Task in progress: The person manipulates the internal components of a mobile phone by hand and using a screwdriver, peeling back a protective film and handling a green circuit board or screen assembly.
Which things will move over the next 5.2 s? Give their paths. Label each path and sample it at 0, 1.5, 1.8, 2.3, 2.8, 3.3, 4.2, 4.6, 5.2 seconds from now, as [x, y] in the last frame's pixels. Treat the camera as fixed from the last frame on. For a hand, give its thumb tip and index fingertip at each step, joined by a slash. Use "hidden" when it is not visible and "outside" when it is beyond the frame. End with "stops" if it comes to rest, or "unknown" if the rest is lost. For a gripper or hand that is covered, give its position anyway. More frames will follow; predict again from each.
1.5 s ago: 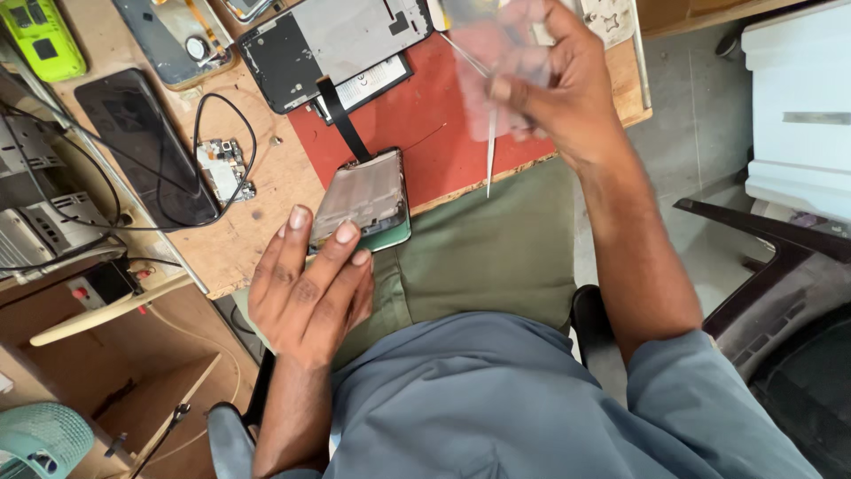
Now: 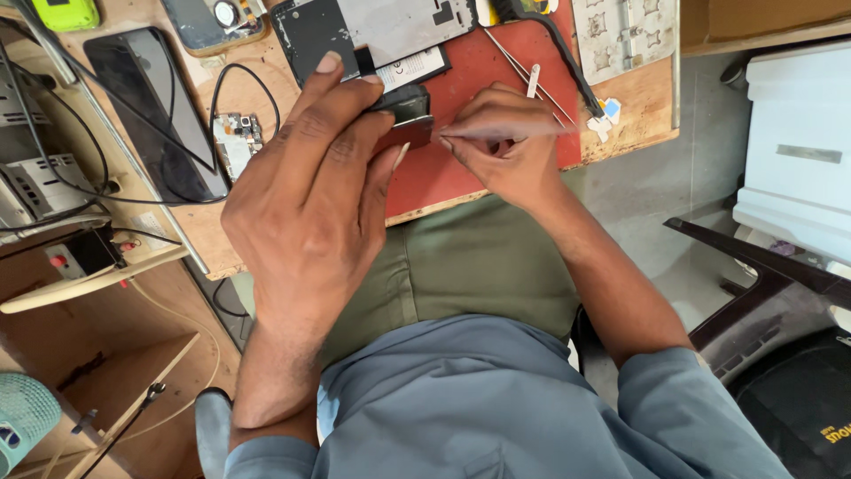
black and silver phone frame: [396, 106] [394, 118] [348, 122] [356, 176] [406, 185] [408, 216] [401, 216] [405, 212] [377, 211]
green-backed phone screen: [412, 126] [405, 142] [388, 147] [380, 178] [427, 176] [436, 202] [442, 195] [448, 196] [412, 212]
clear plastic sheet: [508, 129] [493, 102] [532, 92] [548, 139] [555, 213] [501, 215] [564, 192] [564, 193] [584, 184]
left hand: [397, 136]/[384, 113] [394, 170]/[372, 144] [347, 227]/[358, 111] [423, 223]/[348, 120] [473, 202]/[393, 118] [456, 243]/[412, 156] [451, 240]/[398, 157] [439, 245]/[419, 151] [392, 265]/[409, 162]
right hand: [443, 137]/[448, 132] [479, 145]/[478, 142] [484, 122]/[489, 110] [488, 161]/[498, 157] [462, 196]/[469, 195] [450, 193]/[470, 196] [490, 186]/[499, 192] [491, 185]/[499, 189] [502, 171]/[509, 164]

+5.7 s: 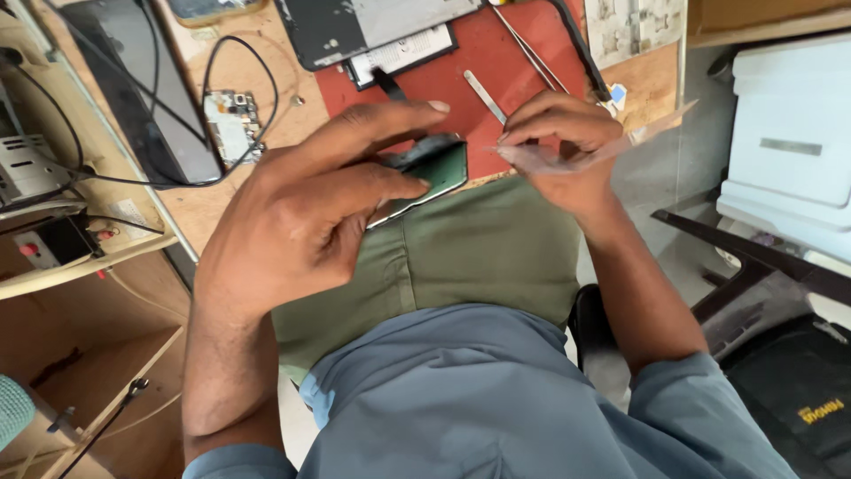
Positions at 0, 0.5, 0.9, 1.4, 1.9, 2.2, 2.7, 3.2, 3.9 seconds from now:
black and silver phone frame: [419, 152] [439, 138] [448, 189] [451, 196] [454, 195] [453, 195] [454, 201] [455, 202] [449, 190]
green-backed phone screen: [428, 178] [458, 167] [462, 236] [461, 248] [460, 251] [459, 253] [460, 260] [459, 259] [456, 254]
clear plastic sheet: [592, 150] [541, 152] [540, 166] [537, 203] [542, 210] [547, 165] [550, 172] [548, 182] [538, 188]
left hand: [364, 195]/[408, 184] [452, 234]/[432, 172] [426, 234]/[412, 236] [427, 249]/[405, 256] [418, 273]/[411, 257] [438, 292]/[407, 266] [432, 311]/[402, 286] [430, 329]/[418, 288] [423, 335]/[434, 250]
right hand: [500, 146]/[508, 138] [476, 156]/[476, 145] [483, 170]/[482, 161] [478, 179]/[478, 167] [479, 176]/[482, 167] [491, 179]/[486, 171] [486, 180]/[486, 168] [490, 185]/[484, 167] [483, 180]/[493, 173]

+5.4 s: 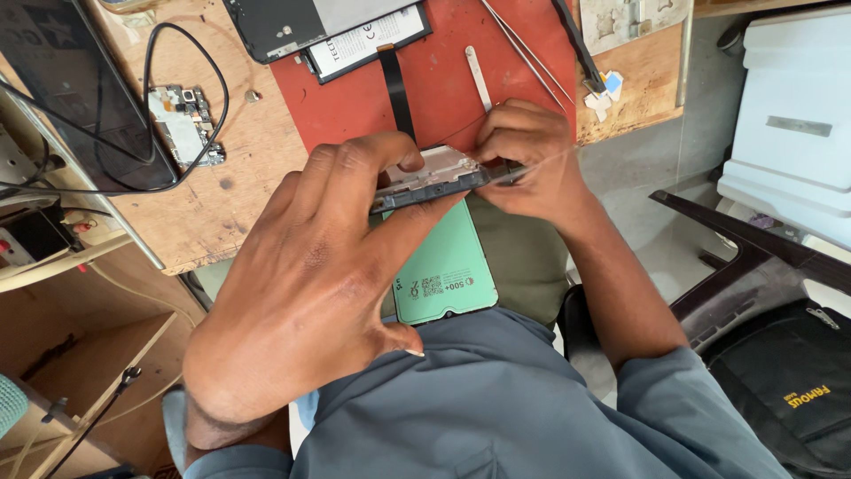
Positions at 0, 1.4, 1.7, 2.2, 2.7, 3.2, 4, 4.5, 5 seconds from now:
black and silver phone frame: [425, 177] [422, 197] [422, 199] [421, 198] [407, 190] [443, 226] [435, 229] [388, 199] [341, 166]
green-backed phone screen: [441, 255] [462, 265] [460, 272] [458, 270] [459, 256] [494, 307] [477, 303] [474, 235] [475, 193]
clear plastic sheet: [532, 166] [476, 76] [499, 77] stops
metal tweezers: [528, 56] [523, 38] [531, 52] stops
left hand: [401, 349]/[452, 192] [448, 360]/[441, 219] [443, 361]/[445, 225] [440, 362]/[442, 215] [455, 352]/[434, 188] [448, 323]/[459, 298] [430, 314]/[446, 291] [451, 327]/[417, 203] [334, 219]/[335, 165]
right hand: [474, 178]/[487, 161] [466, 167]/[463, 146] [460, 167]/[455, 154] [470, 161]/[475, 154] [484, 148]/[499, 151] [479, 139]/[476, 108] [439, 136]/[431, 97] [516, 274]/[487, 245] [511, 244]/[514, 226]

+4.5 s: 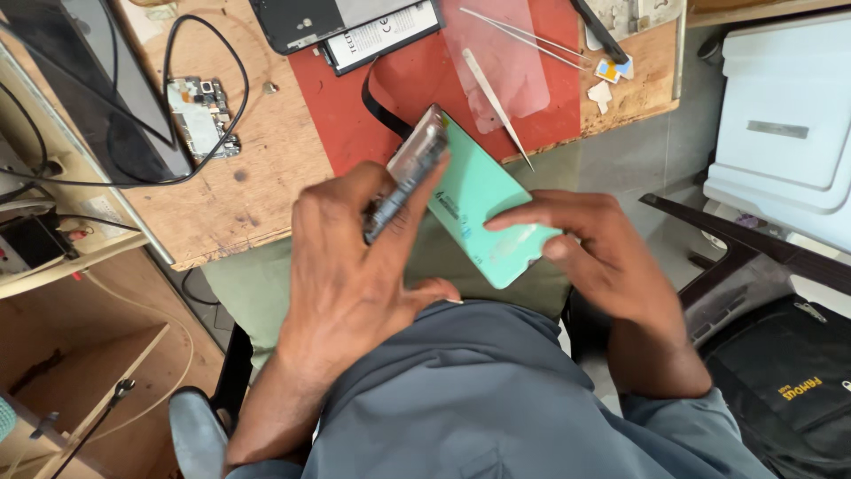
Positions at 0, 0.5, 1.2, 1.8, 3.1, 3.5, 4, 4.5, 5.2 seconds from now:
black and silver phone frame: [407, 170] [367, 137] [384, 97] [376, 87] [275, 266] [256, 321] [222, 339] [213, 329] [223, 298]
green-backed phone screen: [485, 206] [481, 183] [454, 192] [456, 184] [477, 228] [481, 236] [481, 242] [480, 246] [480, 250]
left hand: [463, 297]/[435, 169] [356, 190]/[365, 128] [343, 135]/[385, 79] [335, 116]/[369, 69] [251, 338]/[335, 164] [240, 421]/[325, 195] [194, 439]/[326, 204] [171, 433]/[318, 182] [134, 393]/[311, 173]
right hand: [524, 242]/[496, 220] [516, 231]/[519, 214] [436, 159]/[447, 131] [491, 206]/[473, 192] [525, 238]/[514, 222] [528, 247]/[522, 231] [528, 253]/[523, 236] [524, 257]/[520, 240] [520, 263]/[517, 243]

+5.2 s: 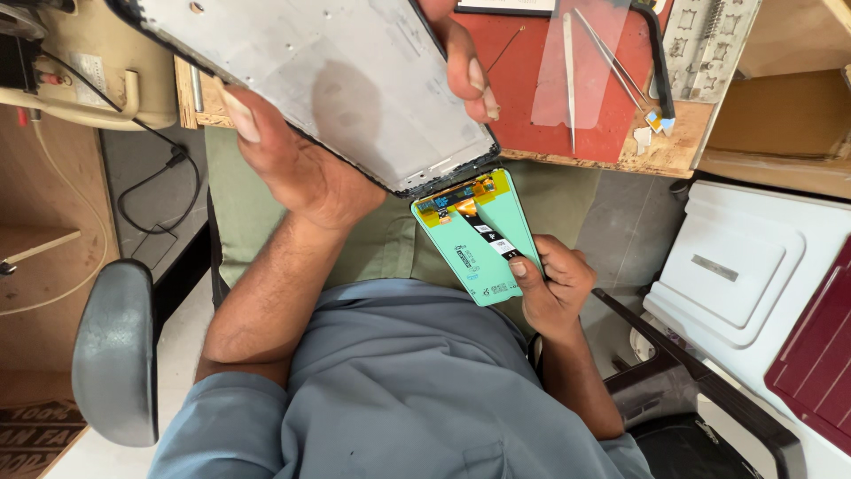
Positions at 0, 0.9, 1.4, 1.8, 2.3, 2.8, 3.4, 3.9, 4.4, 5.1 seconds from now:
black and silver phone frame: [326, 73] [241, 46] [202, 27] [486, 61] [498, 84] [486, 82] stops
green-backed phone screen: [479, 237] [484, 240] [493, 242] [485, 251] [498, 232] stops
left hand: [206, 100]/[431, 29] [19, 52]/outside outside [489, 77]/outside [488, 90]/[501, 60] [478, 182]/[467, 175] [454, 168]/[446, 159] [449, 186]/[450, 178] [435, 188]/[431, 181] [445, 181]/[447, 172]
right hand: [515, 256]/[514, 241] [519, 253]/[519, 243] [528, 254]/[529, 245] [514, 265]/[519, 251] [530, 251]/[532, 239] [533, 247]/[535, 238] [534, 247]/[534, 237] [532, 245]/[536, 234] stops

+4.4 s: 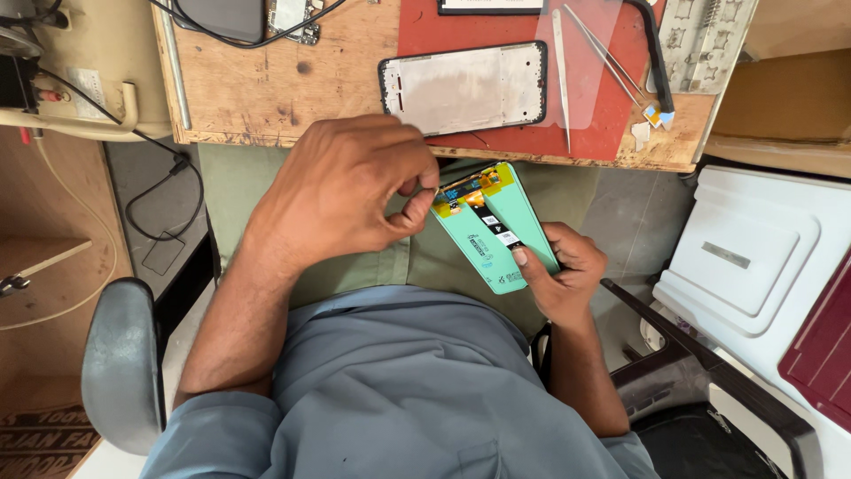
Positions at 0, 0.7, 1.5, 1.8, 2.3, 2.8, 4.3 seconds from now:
left hand: [419, 194]/[413, 188] [427, 187]/[429, 178] [422, 188]/[414, 187] [417, 182]/[412, 171] [424, 179]/[430, 170] [430, 186]/[420, 182] [436, 163]/[435, 159]

